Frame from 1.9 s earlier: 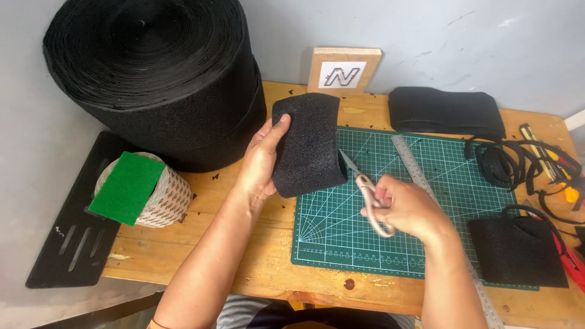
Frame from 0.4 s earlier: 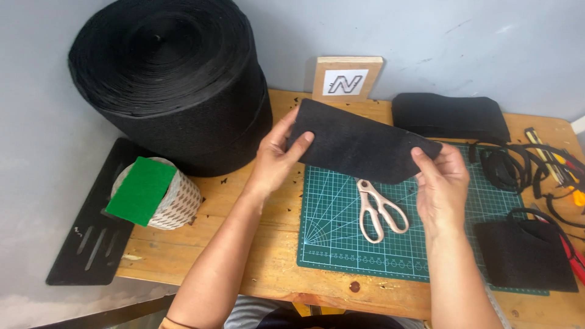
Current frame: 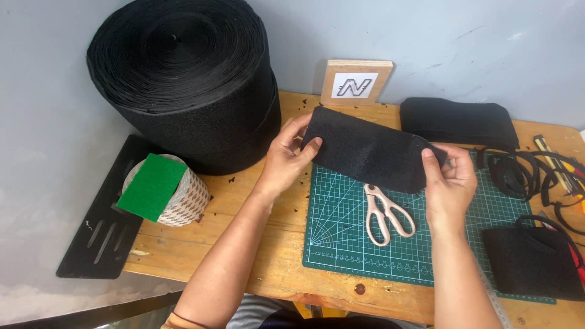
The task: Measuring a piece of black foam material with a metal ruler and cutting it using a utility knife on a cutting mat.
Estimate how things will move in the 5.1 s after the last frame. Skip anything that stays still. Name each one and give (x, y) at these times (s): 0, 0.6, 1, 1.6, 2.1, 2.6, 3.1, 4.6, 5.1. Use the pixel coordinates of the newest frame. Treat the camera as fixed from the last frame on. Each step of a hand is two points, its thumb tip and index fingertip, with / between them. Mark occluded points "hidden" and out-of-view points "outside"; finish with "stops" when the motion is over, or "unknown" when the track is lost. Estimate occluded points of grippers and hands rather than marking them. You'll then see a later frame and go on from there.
black foam piece with contoured edge: (373, 152) (375, 152) (366, 150) (368, 146) (366, 145) (364, 143) (373, 138) (376, 135) (377, 133)
left hand: (324, 140)/(320, 111) (316, 135)/(312, 108) (307, 126)/(305, 108) (305, 124)/(305, 111) (306, 123)/(305, 113) (303, 123)/(305, 112) (310, 134)/(307, 112) (311, 142)/(312, 127) (313, 144)/(313, 128)
right hand: (427, 153)/(435, 148) (435, 151)/(441, 144) (413, 156)/(435, 140) (421, 152)/(431, 146) (426, 153)/(433, 148) (411, 159)/(424, 144) (410, 161)/(421, 150) (428, 156)/(423, 147) (425, 158)/(426, 143)

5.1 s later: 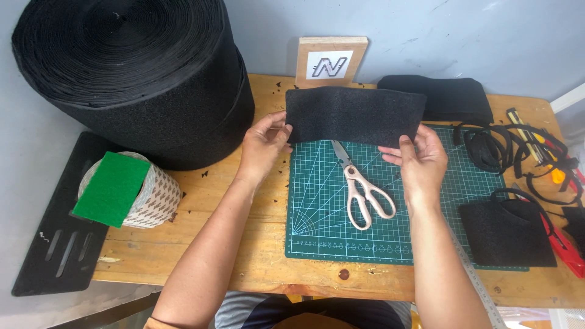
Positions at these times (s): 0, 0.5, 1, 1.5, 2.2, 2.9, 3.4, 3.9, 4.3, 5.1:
black foam piece with contoured edge: (354, 116) (346, 116) (375, 100) (445, 85) (432, 95) (433, 99) (442, 96) (434, 97) stops
thin black offcut strip: (521, 192) (521, 192) (521, 192) (521, 192) (521, 192) (521, 192) (521, 192) (521, 192) (521, 192) (504, 204)
left hand: (289, 131)/(288, 113) (289, 128)/(289, 115) (312, 108)/(316, 98) (389, 84)/(389, 78) (384, 101)/(387, 90) (425, 110)/(416, 95) (429, 117)/(417, 83) (325, 153)/(322, 140) (291, 150)/(297, 145) (302, 163)/(306, 156)
right hand: (404, 138)/(404, 123) (397, 140)/(395, 131) (437, 111)/(440, 103) (502, 92)/(509, 91) (469, 93)/(468, 79) (445, 98)/(451, 87) (492, 78)/(495, 69) (380, 129)/(384, 114) (366, 220)/(371, 199) (493, 210)/(514, 200)

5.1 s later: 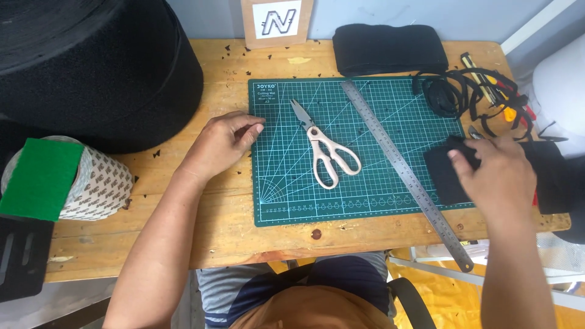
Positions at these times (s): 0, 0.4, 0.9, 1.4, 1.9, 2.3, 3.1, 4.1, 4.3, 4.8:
metal ruler: (405, 170) (405, 170) (405, 170) (403, 167) (409, 169) (410, 169) (420, 169) (463, 164) (419, 172) (405, 166)
rectangular black foam piece: (462, 176) (462, 176) (462, 176) (462, 176) (462, 176) (462, 176) (462, 176) (456, 170) (420, 173) (395, 177)
thin black offcut strip: (463, 146) (487, 121) (497, 134) hidden hidden hidden hidden hidden hidden hidden
left hand: (261, 129)/(265, 122) (261, 129)/(265, 123) (263, 130)/(268, 122) (270, 136)/(274, 127) (273, 140)/(277, 129) (271, 138)/(276, 129) (329, 164)/(333, 153) (441, 150)/(436, 146) (395, 156)/(393, 153) (358, 163)/(353, 162)
right hand: (453, 154)/(472, 141) (485, 99)/(499, 104) (428, 187)/(437, 153) (406, 220)/(414, 198) (424, 230)/(441, 217) (419, 235)/(446, 214) (425, 247)/(439, 215) (457, 239)/(470, 217) (423, 244)/(435, 217) (412, 238)/(426, 209)

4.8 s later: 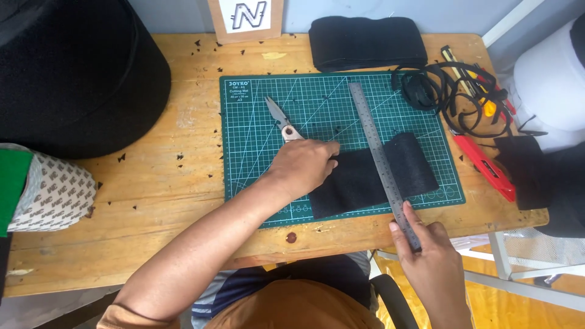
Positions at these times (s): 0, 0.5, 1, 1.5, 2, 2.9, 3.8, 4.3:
beige-handled scissors: (293, 138) (293, 138) (294, 136) (274, 99) stops
metal ruler: (381, 164) (374, 166) (361, 180) (361, 180) (361, 180) (360, 167) (361, 176) (361, 176)
rectangular black foam piece: (370, 177) (363, 181) (363, 179) (359, 179) (342, 175) (329, 179) (330, 178) (334, 180)
left hand: (334, 162)/(330, 161) (323, 176)/(325, 156) (317, 160)/(315, 152) (283, 139)/(280, 111) (286, 224)/(290, 187) (268, 229)/(268, 191) (265, 229)/(264, 190) (264, 229)/(263, 189)
right hand: (390, 237)/(404, 208) (383, 236)/(398, 210) (331, 224)/(322, 189) (325, 222)/(315, 189) (347, 203)/(352, 173) (372, 239)/(378, 210) (400, 205)/(398, 134) (416, 202)/(393, 160)

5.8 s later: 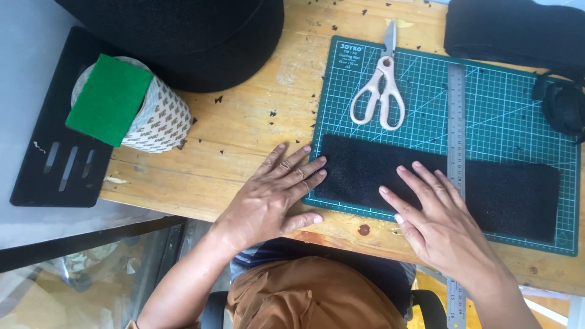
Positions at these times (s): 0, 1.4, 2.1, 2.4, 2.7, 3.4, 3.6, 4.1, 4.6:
left hand: (322, 220)/(326, 170) (291, 213)/(293, 194) (294, 212)/(296, 194) (293, 212)/(296, 195) (294, 212)/(295, 195) (354, 254)/(342, 181) (371, 242)/(356, 166) (379, 219)/(359, 149) (380, 223)/(360, 154)
right hand: (402, 221)/(380, 189) (362, 211)/(323, 179) (364, 212)/(322, 180) (361, 210)/(320, 180) (361, 210)/(321, 180) (359, 218)/(345, 192) (338, 230)/(333, 187) (335, 221)/(332, 182) (339, 223)/(332, 174)

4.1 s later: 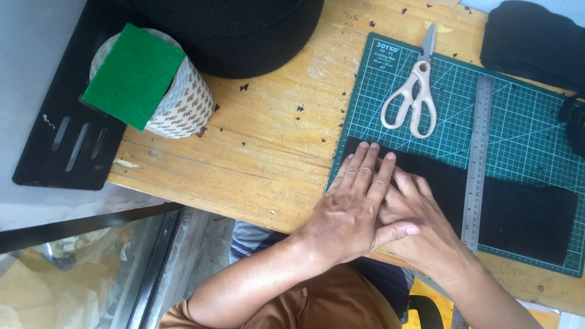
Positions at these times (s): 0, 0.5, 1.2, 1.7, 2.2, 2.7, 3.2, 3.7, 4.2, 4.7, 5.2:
metal ruler: (473, 196) (473, 196) (473, 196) (473, 196) (473, 196) (473, 196) (473, 196) (473, 196) (473, 196) (473, 196) (492, 205)
left hand: (412, 231)/(391, 156) (410, 234)/(390, 160) (395, 205)/(388, 162) (352, 184)/(382, 161) (332, 193)/(390, 178) (374, 206)/(385, 178) (381, 208)/(389, 179) (379, 213)/(398, 183) (383, 234)/(407, 187) (413, 205)/(441, 182) (415, 203)/(442, 181)
right hand: (356, 226)/(354, 185) (357, 227)/(356, 177) (382, 219)/(376, 215) (377, 215)/(360, 192) (426, 219)/(405, 197) (453, 229)/(431, 204) (452, 229)/(432, 204) (449, 230)/(432, 203) (451, 231)/(431, 205) (448, 229)/(436, 204) (493, 225)/(496, 193)

